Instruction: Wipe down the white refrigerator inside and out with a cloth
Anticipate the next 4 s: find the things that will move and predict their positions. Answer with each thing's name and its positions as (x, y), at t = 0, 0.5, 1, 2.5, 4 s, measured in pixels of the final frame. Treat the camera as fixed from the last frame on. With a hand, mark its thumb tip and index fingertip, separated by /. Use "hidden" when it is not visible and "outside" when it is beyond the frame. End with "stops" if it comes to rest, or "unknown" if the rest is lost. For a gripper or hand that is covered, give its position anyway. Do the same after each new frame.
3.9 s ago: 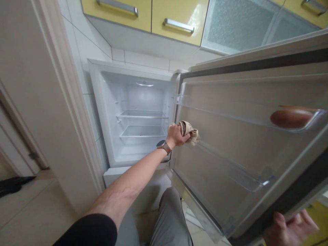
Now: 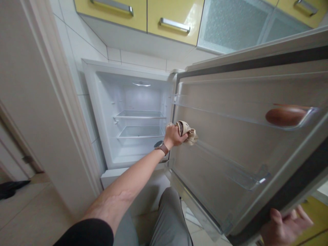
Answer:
beige cloth with dark stripe: (187, 131) (195, 136) (240, 159) (193, 133) (192, 134)
left hand: (188, 133)/(183, 135) (197, 139)/(188, 140) (249, 167)/(231, 164) (195, 137)/(188, 139) (193, 137)/(186, 139)

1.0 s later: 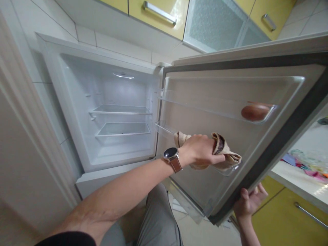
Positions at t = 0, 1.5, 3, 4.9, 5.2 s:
beige cloth with dark stripe: (220, 150) (180, 129) stops
left hand: (227, 157)/(213, 155) (182, 133)/(174, 135) stops

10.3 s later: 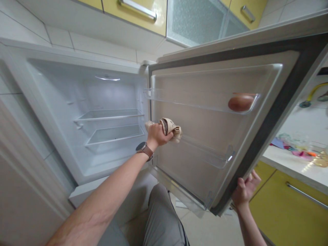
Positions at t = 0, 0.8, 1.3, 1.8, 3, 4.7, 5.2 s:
beige cloth with dark stripe: (170, 128) (170, 128) (170, 128) (170, 128) (170, 128) (205, 142) (177, 130)
left hand: (172, 132)/(166, 135) (172, 132)/(167, 133) (172, 132)/(166, 134) (172, 132)/(166, 134) (172, 132)/(167, 134) (212, 142)/(202, 144) (181, 128)/(174, 130)

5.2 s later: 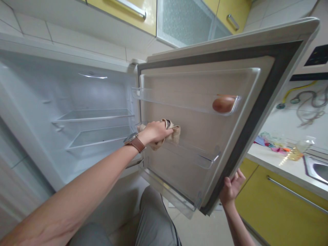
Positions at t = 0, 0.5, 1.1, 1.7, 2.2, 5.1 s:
beige cloth with dark stripe: (167, 131) (201, 138) (197, 144) (167, 131) stops
left hand: (171, 129)/(165, 131) (207, 132)/(200, 139) (204, 144)/(196, 145) (168, 128)/(164, 128) (168, 129)/(162, 131) (168, 133)/(163, 134)

